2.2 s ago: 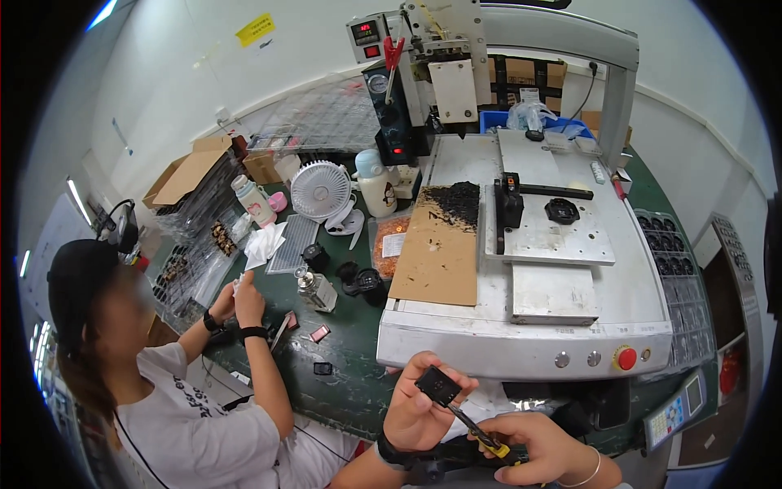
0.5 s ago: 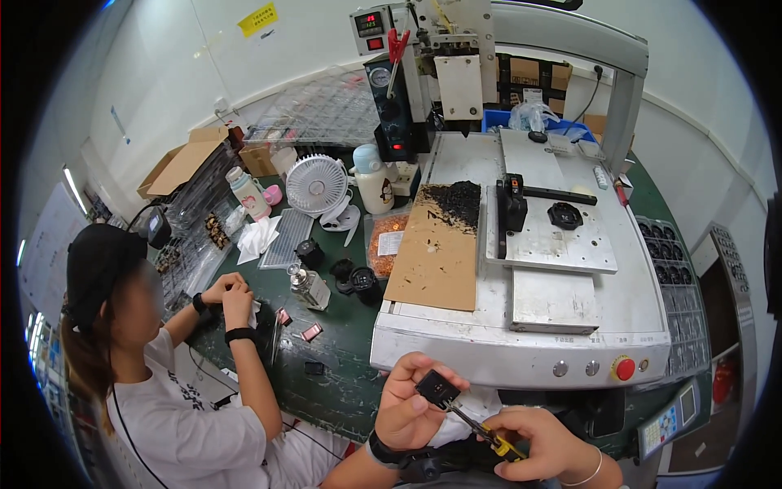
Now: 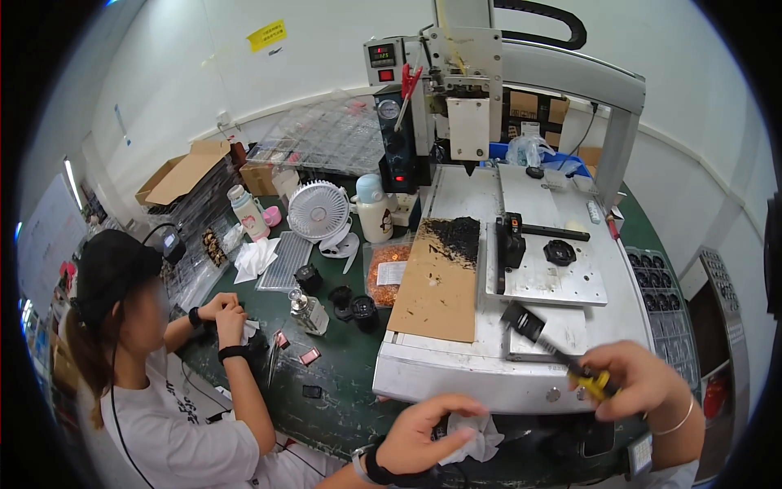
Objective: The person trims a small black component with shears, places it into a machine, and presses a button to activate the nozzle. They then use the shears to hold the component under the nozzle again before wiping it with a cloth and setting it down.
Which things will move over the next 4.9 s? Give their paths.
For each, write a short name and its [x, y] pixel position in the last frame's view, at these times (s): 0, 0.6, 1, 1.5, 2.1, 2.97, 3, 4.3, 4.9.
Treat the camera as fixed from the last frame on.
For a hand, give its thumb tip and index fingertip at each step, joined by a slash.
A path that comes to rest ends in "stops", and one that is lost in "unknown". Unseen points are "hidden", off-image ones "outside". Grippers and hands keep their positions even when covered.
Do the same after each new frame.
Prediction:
small black square component: [523, 322] [511, 197] [492, 200] [490, 197] [488, 191] [466, 177] [464, 180] [486, 193] [485, 192]
yellow and black handled shears: [584, 373] [565, 222] [542, 215] [537, 216] [533, 211] [506, 202] [504, 203] [533, 213] [533, 214]
left hand: [468, 432]/[477, 403] [534, 431]/[558, 402] [541, 422]/[562, 399] [544, 436]/[559, 404] [545, 434]/[560, 405] [517, 427]/[531, 410] [516, 429]/[530, 411] [540, 433]/[557, 409] [539, 435]/[557, 410]
right hand: [596, 416]/[574, 387] [583, 243]/[564, 231] [559, 231]/[540, 223] [558, 232]/[533, 227] [554, 228]/[530, 225] [524, 223]/[509, 221] [523, 223]/[508, 221] [555, 231]/[530, 227] [555, 233]/[529, 227]

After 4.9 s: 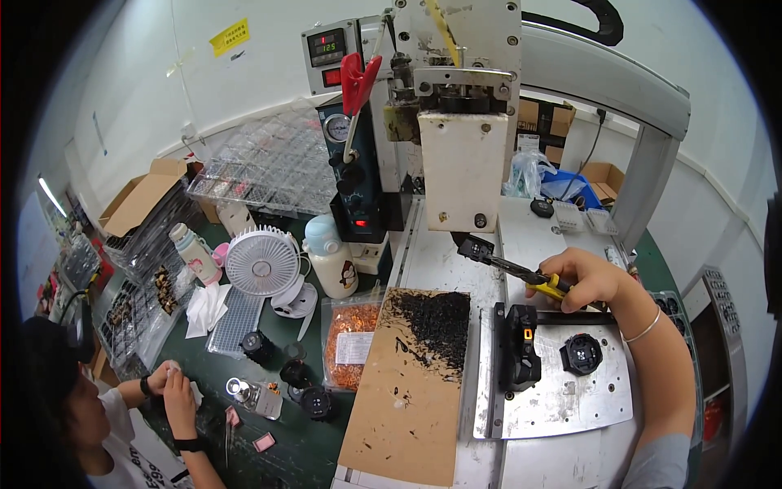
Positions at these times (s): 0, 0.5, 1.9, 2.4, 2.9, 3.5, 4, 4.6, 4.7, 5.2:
small black square component: [475, 248] [476, 249] [471, 257] [469, 260] [470, 262] [512, 244] [497, 239] [468, 264] [463, 262] [457, 261]
yellow and black handled shears: [541, 281] [542, 280] [539, 284] [538, 286] [539, 287] [563, 273] [548, 267] [535, 289] [532, 287] [527, 283]
right hand: [570, 311]/[534, 296] [570, 310]/[535, 296] [568, 313]/[536, 301] [567, 315]/[532, 301] [568, 313]/[530, 300] [591, 301]/[570, 275] [578, 283]/[557, 267] [565, 317]/[534, 303] [564, 315]/[532, 300] [556, 307]/[526, 295]

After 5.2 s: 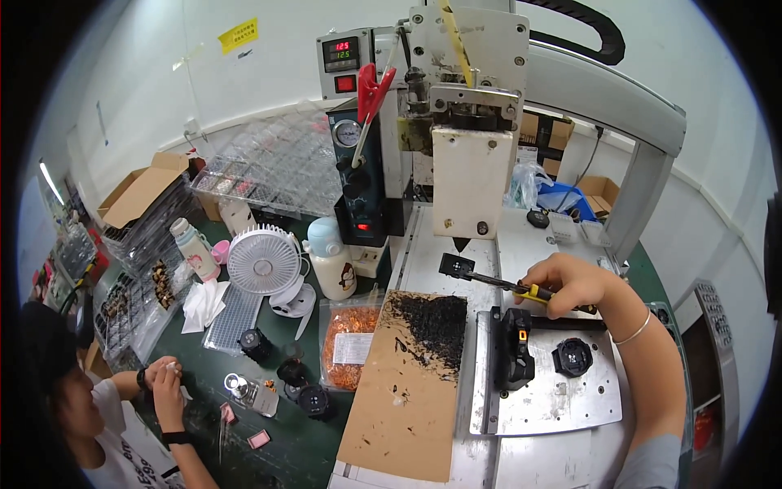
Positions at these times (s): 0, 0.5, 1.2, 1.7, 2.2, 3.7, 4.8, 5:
small black square component: [456, 267] [439, 273] [444, 268] [439, 266] [440, 264] [445, 267] [453, 267] [456, 266]

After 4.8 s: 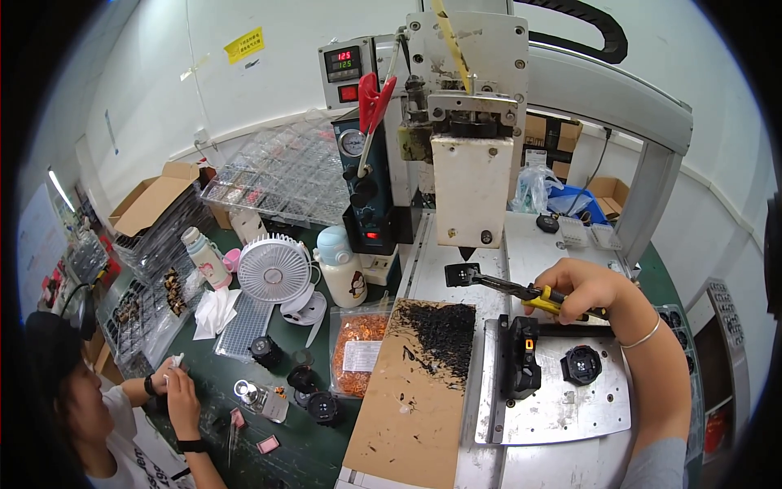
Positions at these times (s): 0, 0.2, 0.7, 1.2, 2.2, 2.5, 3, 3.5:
small black square component: [462, 275] [464, 274] [471, 274] [474, 275] [478, 275] [478, 277] [478, 276] [467, 275]
yellow and black handled shears: [534, 296] [536, 295] [542, 293] [545, 294] [549, 296] [550, 297] [548, 299] [537, 295]

